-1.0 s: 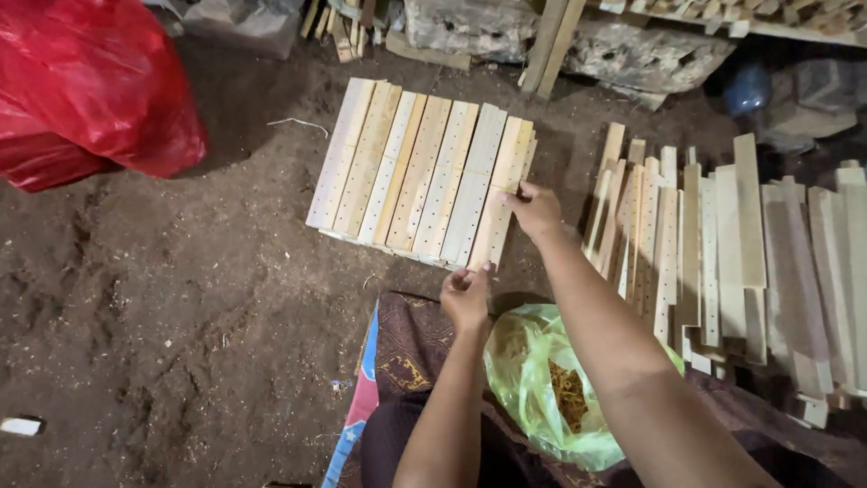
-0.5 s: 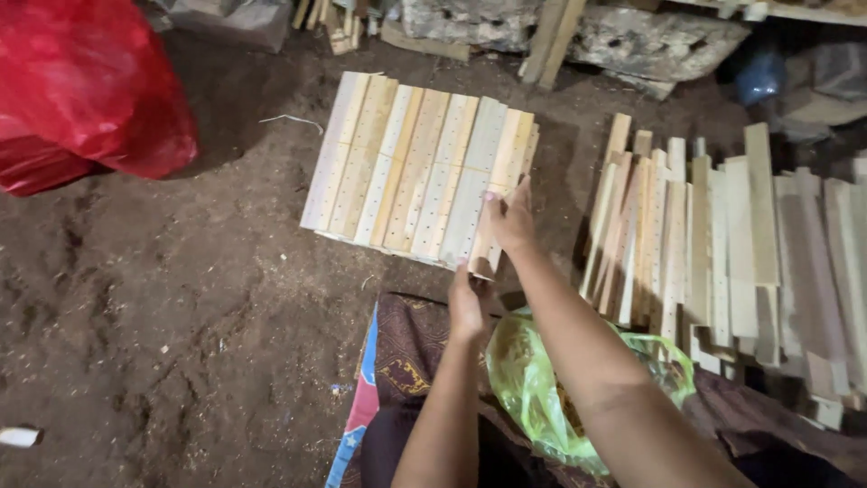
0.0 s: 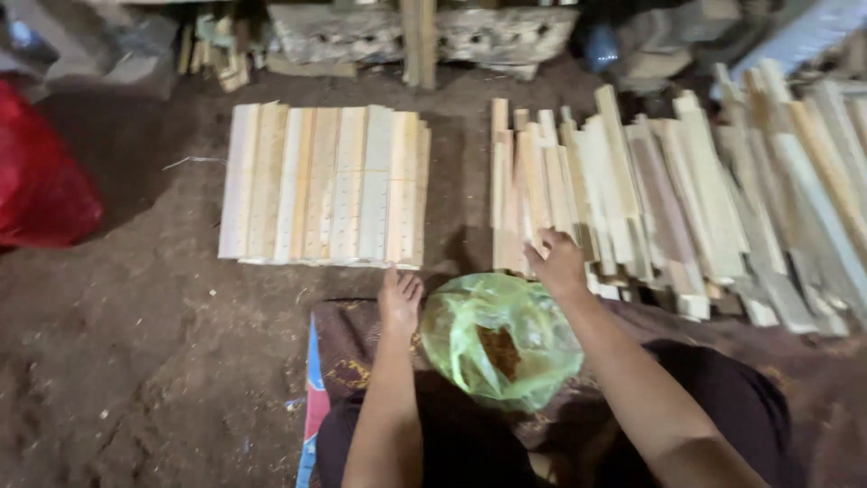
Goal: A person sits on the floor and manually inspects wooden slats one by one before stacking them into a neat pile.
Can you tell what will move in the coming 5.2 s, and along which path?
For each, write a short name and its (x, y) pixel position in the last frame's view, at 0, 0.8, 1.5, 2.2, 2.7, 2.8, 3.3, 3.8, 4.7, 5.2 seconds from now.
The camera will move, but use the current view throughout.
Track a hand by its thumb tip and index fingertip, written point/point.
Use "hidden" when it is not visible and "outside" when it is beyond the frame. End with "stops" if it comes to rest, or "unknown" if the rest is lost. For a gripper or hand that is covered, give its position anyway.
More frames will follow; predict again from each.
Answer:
tan wooden slat: (532, 197) (559, 299) (531, 367) (544, 340) (537, 346) (535, 347) (532, 359) hidden hidden hidden
pale wooden slat: hidden (643, 220) (618, 207) (597, 346) (573, 371) (569, 366) (546, 384) (534, 379) (513, 328) (510, 329)
left hand: (390, 264)/(397, 270) (570, 342)/(546, 321) (539, 372)/(541, 366) (557, 351)/(561, 354) (566, 374)/(563, 359) (558, 366)/(556, 347) (553, 358)/(547, 356) (500, 333)/(514, 338) (481, 299)/(510, 307) (507, 301)/(514, 309)
right hand: (521, 249)/(536, 237) (603, 373)/(597, 357) (605, 274)/(613, 280) (605, 431)/(599, 433) (593, 447)/(569, 441) (587, 454)/(568, 444) (598, 425)/(560, 421) (551, 421)/(548, 438) (562, 226)/(581, 231) (568, 236)/(581, 239)

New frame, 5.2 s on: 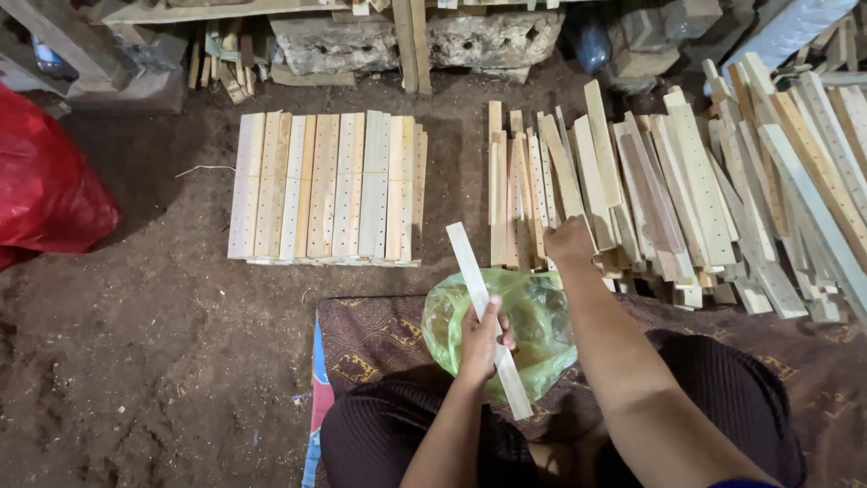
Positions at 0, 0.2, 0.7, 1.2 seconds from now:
pale wooden slat with holes: (549, 176) (554, 188) (490, 295) (501, 314)
left hand: (491, 294)/(499, 302) (502, 296)/(501, 300) (498, 301)/(494, 300) (504, 314)/(495, 313)
right hand: (556, 230)/(569, 232) (559, 235)/(566, 231) (533, 380)/(534, 357) (544, 259)/(551, 255)

